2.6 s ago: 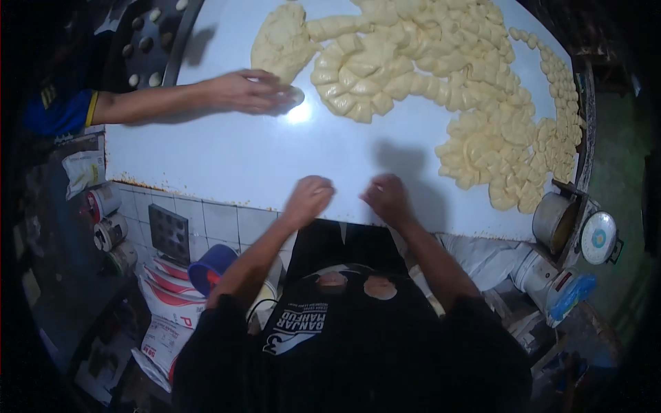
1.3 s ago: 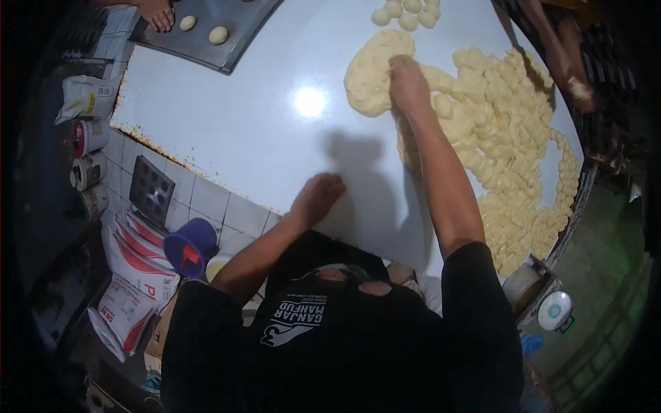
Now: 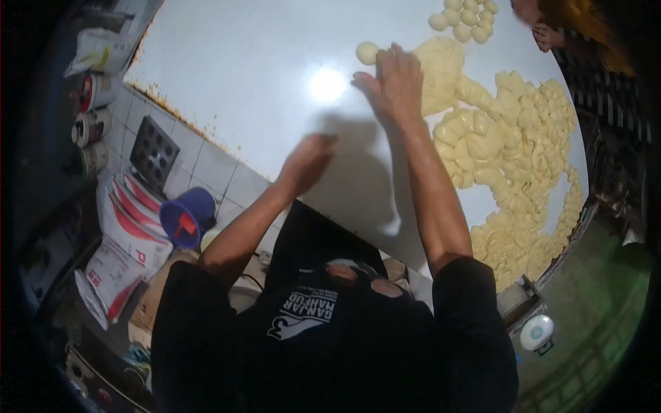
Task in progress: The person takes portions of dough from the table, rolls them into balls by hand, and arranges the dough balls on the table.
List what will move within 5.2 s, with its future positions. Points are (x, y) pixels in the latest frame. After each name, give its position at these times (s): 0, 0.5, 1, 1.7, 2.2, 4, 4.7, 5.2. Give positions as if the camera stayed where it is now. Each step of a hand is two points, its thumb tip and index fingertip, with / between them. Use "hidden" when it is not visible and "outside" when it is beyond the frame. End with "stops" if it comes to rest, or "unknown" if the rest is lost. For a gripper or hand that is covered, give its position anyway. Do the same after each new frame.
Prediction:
yellow dough ball: hidden hidden (560, 218) (415, 221) hidden (361, 76) stops
yellow dough ball: hidden hidden hidden hidden hidden (364, 141) (555, 216) hidden
left hand: (333, 158)/(334, 143) (493, 113)/(506, 99) (561, 195)/(567, 192) (369, 203)/(368, 193) (411, 205)/(409, 200) (359, 138)/(351, 121) (541, 229)/(550, 223) (552, 213)/(556, 213)
right hand: (370, 70)/(384, 47) (468, 210)/(475, 205) (559, 215)/(561, 218) (424, 229)/(428, 220) (415, 197)/(424, 198) (379, 108)/(391, 85) (529, 242)/(529, 242) (557, 218)/(560, 217)

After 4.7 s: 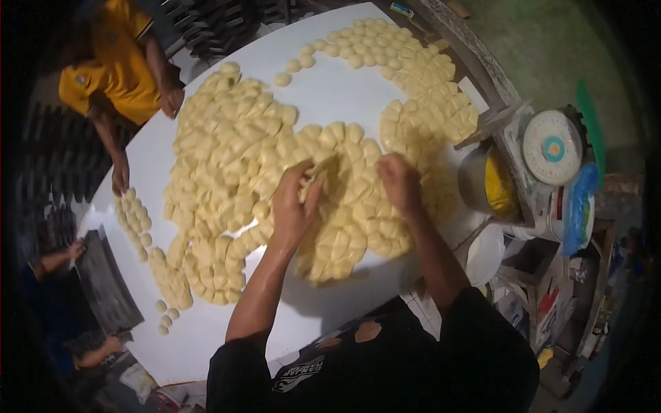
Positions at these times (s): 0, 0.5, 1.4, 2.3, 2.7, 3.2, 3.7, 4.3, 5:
yellow dough ball: hidden hidden hidden hidden (289, 304) (181, 328) (181, 328) (181, 328) hidden
yellow dough ball: hidden (379, 77) hidden hidden hidden (181, 344) (171, 335) (171, 335) hidden
yellow dough ball: hidden hidden hidden hidden hidden hidden (240, 109) (275, 79) hidden
left hand: (319, 182)/(310, 164) (371, 89)/(373, 80) (277, 340)/(272, 340) (266, 331)/(262, 332) (252, 331)/(246, 332) (192, 333)/(182, 333) (249, 278)/(230, 267) (279, 90)/(267, 75) (257, 333)/(250, 332)
right hand: (374, 168)/(379, 165) (388, 72)/(388, 66) (311, 329)/(310, 321) (283, 319)/(284, 316) (287, 309)/(274, 300) (195, 332)/(181, 324) (306, 251)/(307, 245) (316, 69)/(314, 57) (283, 321)/(283, 317)

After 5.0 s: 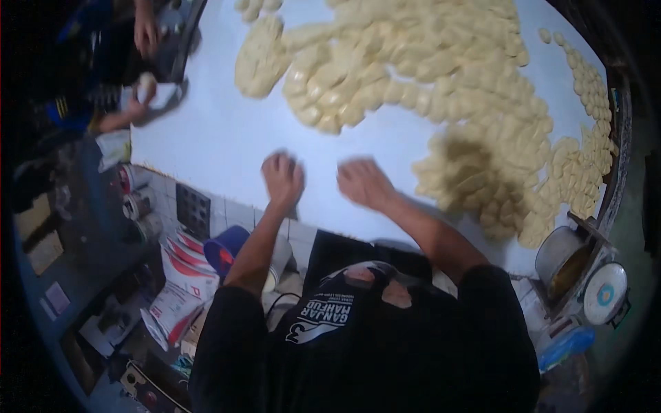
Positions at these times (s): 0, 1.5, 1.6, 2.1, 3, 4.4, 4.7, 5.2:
left hand: (299, 177)/(294, 171) (298, 161)/(294, 158) (303, 157)/(299, 155) (267, 167)/(265, 158) (555, 52)/(558, 33) (288, 195)/(282, 191) (284, 189)/(280, 186) (301, 181)/(295, 177)
right hand: (343, 190)/(346, 186) (356, 179)/(358, 174) (353, 177)/(354, 172) (219, 105)/(219, 83) (575, 72)/(574, 65) (330, 196)/(337, 189) (327, 173)/(334, 170) (321, 192)/(329, 186)

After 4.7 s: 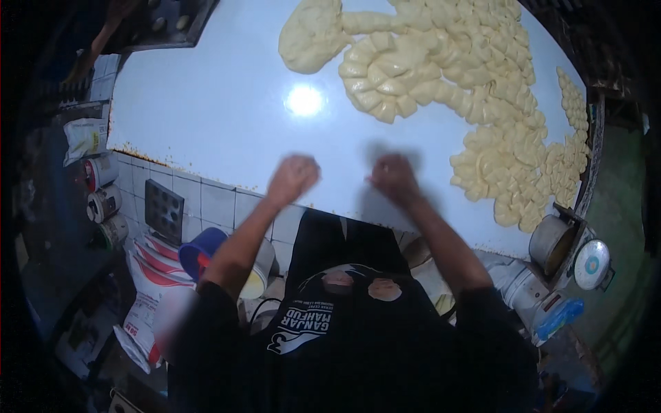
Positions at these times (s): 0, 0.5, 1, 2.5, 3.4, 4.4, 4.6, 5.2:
yellow dough ball: hidden hidden hidden hidden hidden hidden (392, 169) (237, 91)
left hand: (320, 176)/(316, 172) (342, 168)/(336, 163) (314, 145)/(309, 139) (559, 84)/(564, 84) (318, 186)/(317, 177) (308, 145)/(302, 147) (333, 162)/(327, 155) (326, 176)/(317, 155)
right hand: (365, 162)/(375, 158) (361, 181)/(371, 175) (333, 131)/(340, 110) (575, 72)/(577, 64) (370, 194)/(379, 186) (378, 151)/(389, 150) (381, 178)/(386, 171) (272, 113)/(281, 96)

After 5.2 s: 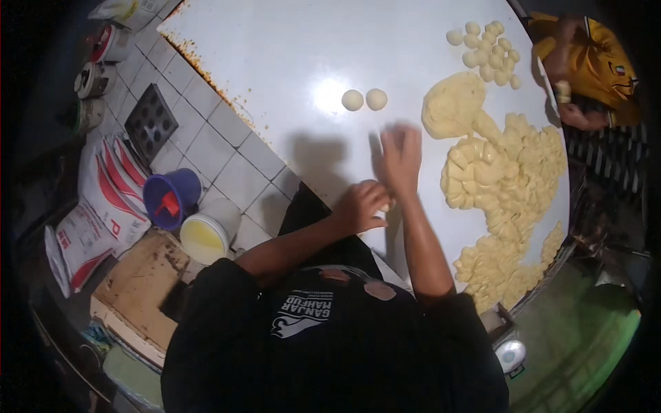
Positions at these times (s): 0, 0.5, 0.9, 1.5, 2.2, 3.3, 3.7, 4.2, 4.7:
yellow dough ball: (383, 208) (386, 206) (388, 206) (391, 204) (374, 95) stops
yellow dough ball: hidden hidden hidden hidden hidden (547, 247) (364, 204) hidden hidden
left hand: (384, 218)/(387, 197) (323, 218)/(325, 204) (315, 237)/(317, 223) (293, 225)/(292, 207) (463, 241)/(475, 236) (541, 251)/(548, 240) (361, 203)/(359, 193) (383, 188)/(377, 183) (346, 176)/(345, 172)
right hand: (377, 139)/(392, 129) (394, 169)/(404, 169) (382, 179)/(386, 173) (390, 220)/(403, 203) (500, 231)/(501, 226) (532, 277)/(532, 269) (402, 247)/(405, 244) (409, 207)/(420, 208) (411, 211)/(418, 215)

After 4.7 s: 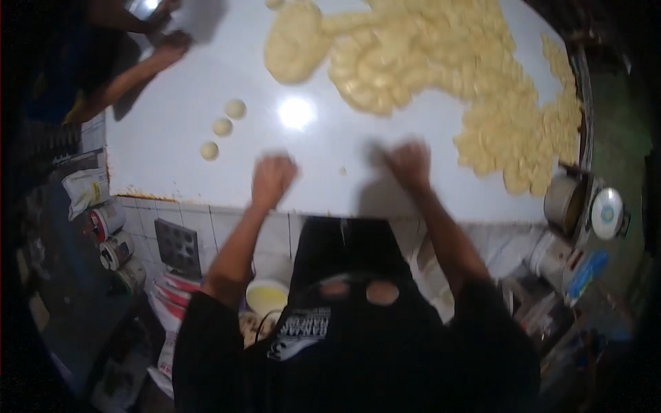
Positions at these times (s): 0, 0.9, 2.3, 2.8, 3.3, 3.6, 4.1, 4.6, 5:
yellow dough ball: hidden (421, 157) hidden hidden (265, 87) stops
yellow dough ball: hidden hidden (549, 77) (515, 135) hidden hidden hidden hidden (423, 163)
yellow dough ball: hidden hidden (558, 66) (485, 89) hidden hidden hidden hidden hidden
left hand: (295, 173)/(289, 171) (301, 162)/(295, 156) (553, 69)/(559, 60) (484, 93)/(481, 84) (357, 193)/(349, 187) (377, 204)/(366, 199) (358, 153)/(351, 150) (342, 177)/(339, 171) (332, 157)/(325, 147)
right hand: (381, 155)/(389, 153) (414, 156)/(417, 146) (552, 73)/(561, 80) (535, 128)/(528, 121) (404, 197)/(415, 191) (394, 181)/(407, 178) (395, 148)/(408, 144) (412, 180)/(417, 173) (422, 169)/(421, 147)

